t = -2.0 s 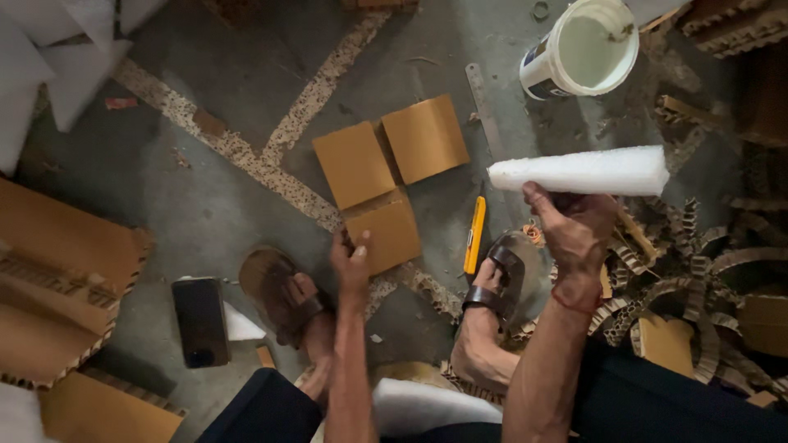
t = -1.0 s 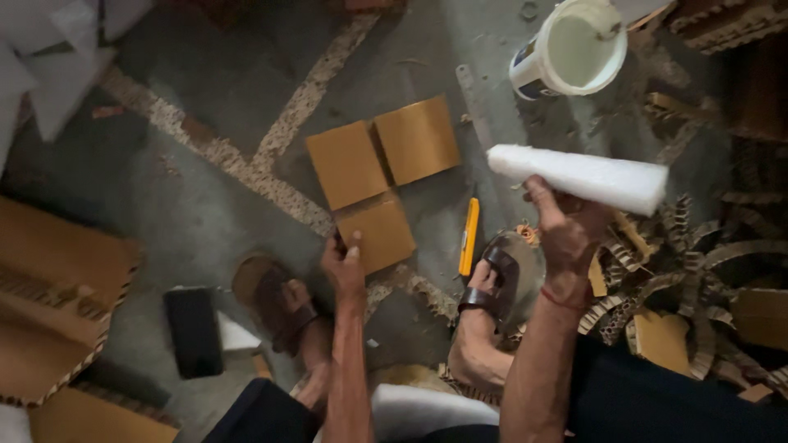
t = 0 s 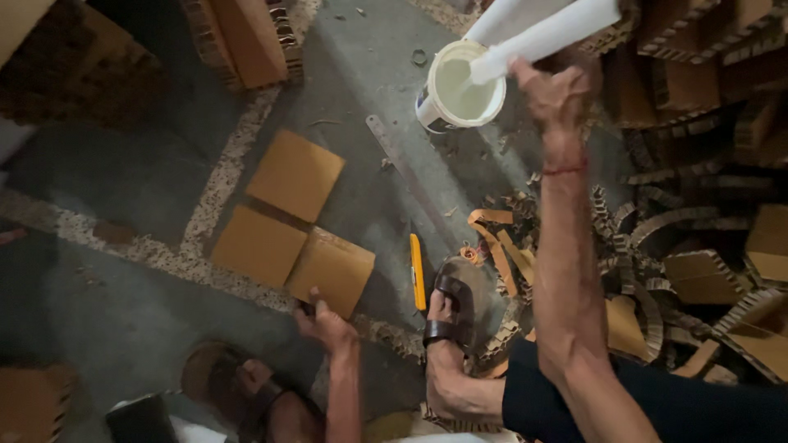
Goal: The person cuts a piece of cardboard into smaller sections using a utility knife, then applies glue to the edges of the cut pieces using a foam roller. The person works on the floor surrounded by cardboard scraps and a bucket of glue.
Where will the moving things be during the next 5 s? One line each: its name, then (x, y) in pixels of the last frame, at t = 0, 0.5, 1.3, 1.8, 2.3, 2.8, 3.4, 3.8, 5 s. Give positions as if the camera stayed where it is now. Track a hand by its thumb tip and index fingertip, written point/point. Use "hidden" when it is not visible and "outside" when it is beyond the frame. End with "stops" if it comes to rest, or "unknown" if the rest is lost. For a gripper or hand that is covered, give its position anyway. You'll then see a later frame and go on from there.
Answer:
L-shaped three-panel honeycomb cardboard piece: (291, 231) (307, 216) (311, 215) (303, 220) (301, 222) (300, 219) (293, 222) (302, 218) (293, 219)
white foam glue applicator: (544, 38) (529, 45) (503, 49) (452, 137) (373, 257) (356, 252) (319, 209) (358, 246) (326, 193)
left hand: (313, 288)/(306, 280) (365, 267)/(358, 278) (305, 267)/(271, 267) (308, 268)/(282, 275) (309, 269)/(281, 275) (312, 264)/(279, 278) (313, 264)/(281, 278) (315, 262)/(281, 277) (312, 260)/(279, 269)
right hand: (512, 65)/(527, 56) (509, 69)/(519, 73) (484, 75)/(503, 73) (433, 153)/(432, 151) (350, 269)/(361, 255) (339, 259)/(344, 251) (305, 220)/(308, 217) (348, 266)/(355, 256) (302, 205)/(306, 201)

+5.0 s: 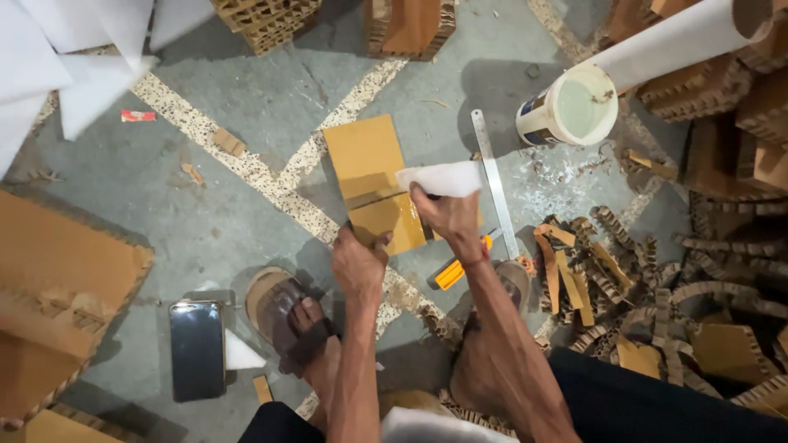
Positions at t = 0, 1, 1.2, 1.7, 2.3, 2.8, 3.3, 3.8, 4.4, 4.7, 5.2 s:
L-shaped three-panel honeycomb cardboard piece: (383, 192) (387, 189) (386, 190) (384, 188) (385, 186) (395, 188) (396, 201) (378, 208) (429, 187) (418, 191) (414, 183)
white foam glue applicator: (441, 180) (403, 93) (406, 90) (434, 135) (422, 112) (476, 143) (664, 113) (705, 97) (665, 115) (560, 168) (438, 232)
left hand: (387, 236)/(353, 233) (392, 234)/(354, 233) (391, 233)/(353, 233) (389, 231)/(351, 225) (390, 231)/(353, 231) (391, 230)/(355, 231) (359, 241)/(351, 243) (347, 256)/(345, 257) (387, 239)/(366, 245) (370, 240)/(340, 235) (369, 239)/(345, 243)
right hand: (415, 183)/(417, 180) (385, 102)/(394, 104) (389, 114)/(393, 103) (410, 157)/(416, 146) (409, 139)/(414, 131) (443, 166)/(447, 162) (624, 122)/(649, 108) (656, 114)/(675, 97) (630, 141)/(625, 141) (529, 179)/(526, 173) (415, 237)/(421, 229)

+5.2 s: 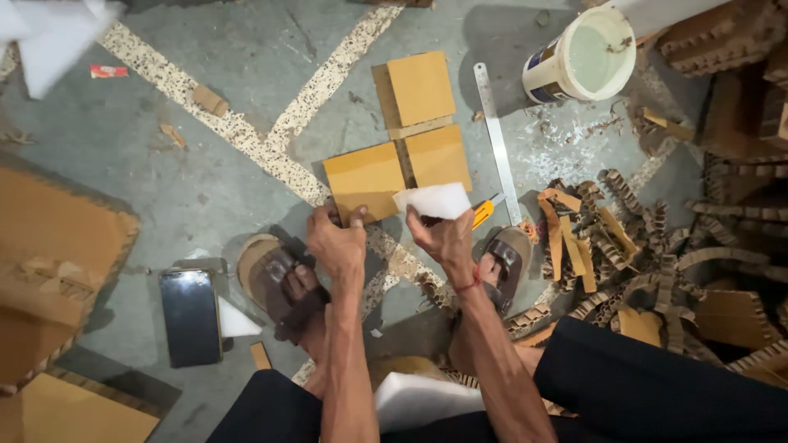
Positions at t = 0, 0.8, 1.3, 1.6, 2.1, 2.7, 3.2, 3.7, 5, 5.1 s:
L-shaped three-panel honeycomb cardboard piece: (409, 148) (389, 156) (400, 150) (394, 153) (403, 149) (414, 152) (402, 165) (392, 164) (402, 157) (401, 156)
white foam glue applicator: (433, 202) (382, 138) (415, 199) (406, 136) (440, 199) (480, 218) (647, 172) (603, 158) stops
left hand: (362, 208)/(336, 212) (356, 214)/(330, 213) (359, 210)/(332, 213) (363, 212)/(332, 211) (363, 210)/(335, 215) (368, 209)/(343, 216) (354, 224)/(331, 231) (347, 224)/(322, 232) (384, 207)/(368, 195) (383, 206)/(367, 195)
right hand: (408, 207)/(415, 198) (379, 145)/(386, 146) (405, 214)/(412, 199) (392, 144)/(399, 135) (419, 209)/(426, 192) (440, 226)/(442, 218) (614, 158)/(600, 150) (530, 159)/(517, 154) (404, 211)/(423, 201) (404, 211)/(423, 200)

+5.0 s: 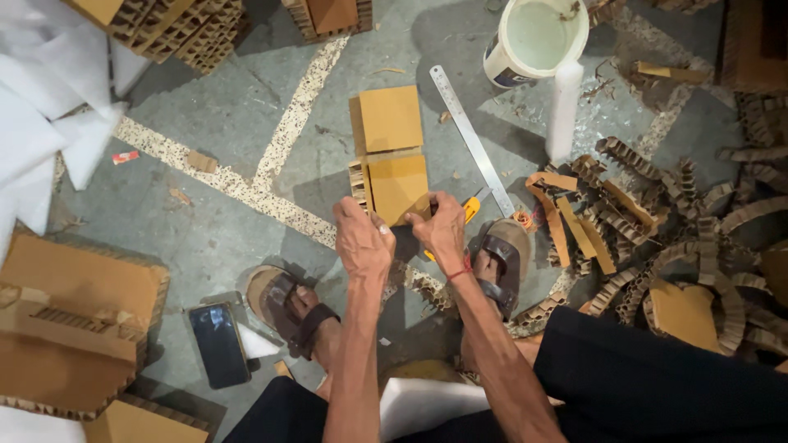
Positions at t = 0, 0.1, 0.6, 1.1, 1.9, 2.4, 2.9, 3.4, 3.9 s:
L-shaped three-panel honeycomb cardboard piece: (389, 165) (389, 165) (390, 166) (388, 168) (392, 175) (393, 180) (387, 194) stops
right hand: (409, 215)/(427, 201) (409, 215)/(426, 200) (408, 217)/(426, 203) (408, 217)/(425, 204) (404, 126)/(401, 91) (409, 145)/(407, 125) (417, 179)/(407, 165) stops

